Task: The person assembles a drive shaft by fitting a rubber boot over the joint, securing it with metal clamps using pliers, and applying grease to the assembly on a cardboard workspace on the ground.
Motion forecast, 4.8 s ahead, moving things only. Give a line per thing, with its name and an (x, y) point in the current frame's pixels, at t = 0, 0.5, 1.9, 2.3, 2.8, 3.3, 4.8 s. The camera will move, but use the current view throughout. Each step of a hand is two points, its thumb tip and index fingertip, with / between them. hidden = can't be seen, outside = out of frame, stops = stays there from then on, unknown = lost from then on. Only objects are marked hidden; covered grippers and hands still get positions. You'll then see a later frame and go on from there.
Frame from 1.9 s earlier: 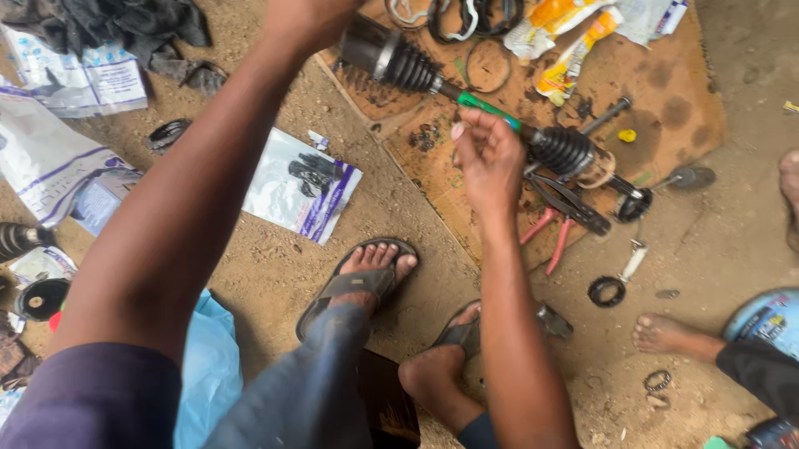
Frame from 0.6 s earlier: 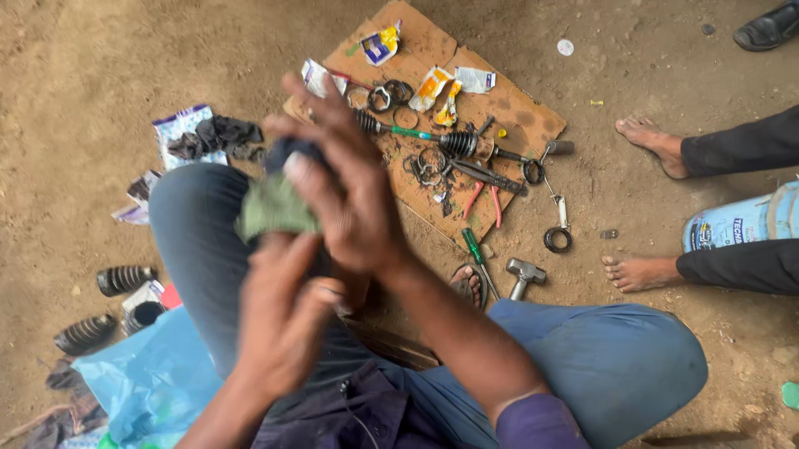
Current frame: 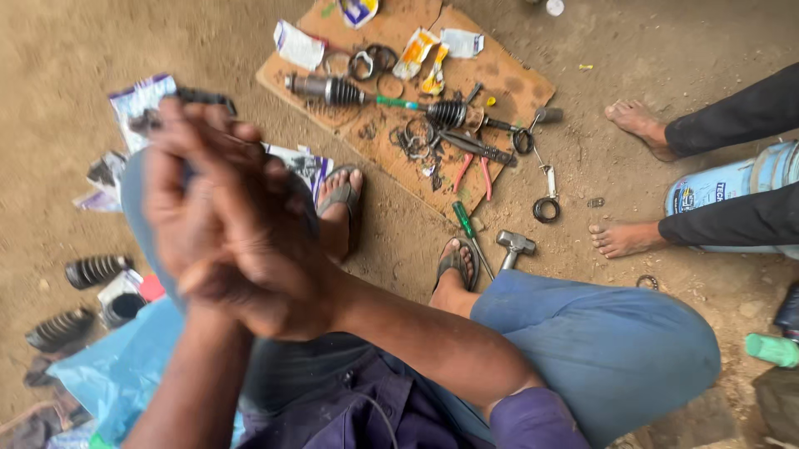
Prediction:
drive shaft with black rubber boots: (399, 104) (399, 104) (399, 104) (383, 126) (384, 120) (385, 120) (390, 146)
long steel clamp pliers: (477, 147) (477, 147) (453, 188) (454, 173) (432, 79) (427, 73) (422, 16)
green and dark blue wiping rag: (220, 255) (177, 328) hidden hidden hidden hidden hidden
left hand: (198, 150)/(214, 142) (158, 307)/(184, 310) (269, 148)/(269, 136) (318, 124)/(329, 98) (318, 124)/(329, 95) (317, 126)/(331, 99) (320, 132)/(340, 117)
right hand: (197, 288)/(187, 161) (218, 332)/(187, 277) (481, 203)/(481, 187) (479, 198)/(476, 195) (442, 114)/(440, 117) (438, 103)/(435, 109) (383, 160)/(401, 152)

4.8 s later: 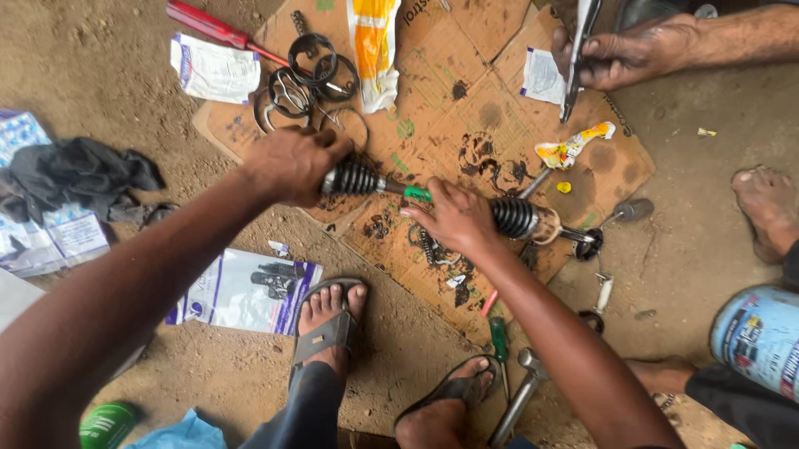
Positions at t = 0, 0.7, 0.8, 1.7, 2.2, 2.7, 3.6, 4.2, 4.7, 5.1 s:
left hand: (316, 180)/(345, 145) (337, 178)/(372, 132) (338, 178)/(372, 127) (332, 174)/(352, 136) (400, 191)/(402, 167) (340, 173)/(354, 129) (340, 179)/(360, 142) (336, 174)/(355, 138) (339, 176)/(363, 129) (388, 205)/(393, 147)
right hand: (408, 207)/(433, 187) (414, 187)/(421, 187) (409, 188)/(423, 191) (408, 195)/(429, 190) (423, 191)/(446, 190) (432, 192)/(446, 196) (433, 193)/(440, 193) (430, 191)/(441, 194) (411, 199)/(437, 191) (406, 199)/(435, 187)

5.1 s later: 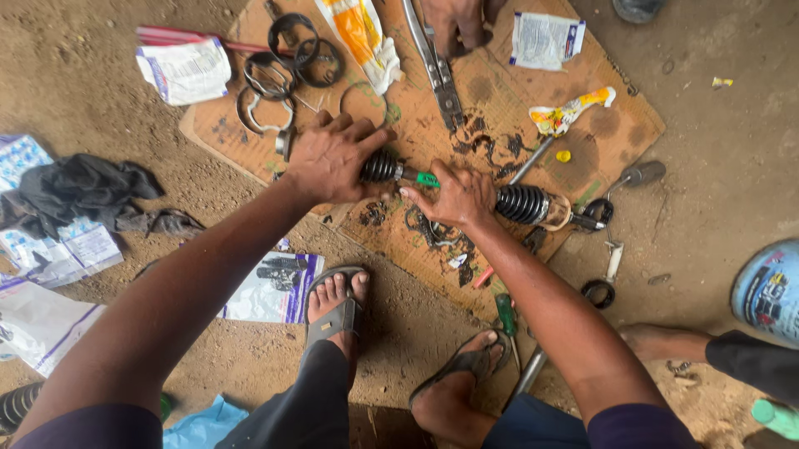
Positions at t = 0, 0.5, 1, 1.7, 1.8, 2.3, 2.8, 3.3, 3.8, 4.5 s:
left hand: (387, 201)/(388, 140) (397, 187)/(380, 143) (403, 182)/(382, 141) (334, 190)/(352, 135) (331, 180)/(337, 128) (342, 187)/(332, 134) (342, 191)/(336, 133) stops

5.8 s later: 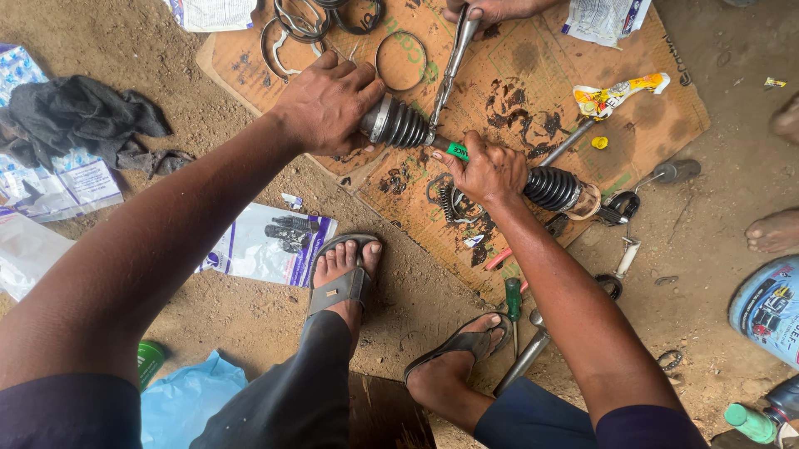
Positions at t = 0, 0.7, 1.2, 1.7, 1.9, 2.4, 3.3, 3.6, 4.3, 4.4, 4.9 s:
left hand: (367, 152)/(370, 89) (371, 144)/(374, 83) (364, 145)/(375, 84) (380, 149)/(386, 82) (378, 150)/(385, 81) (378, 154)/(380, 78) (380, 152)/(382, 80) (379, 152)/(380, 80) (380, 153)/(378, 82) (381, 153)/(378, 81) (381, 152)/(372, 86)

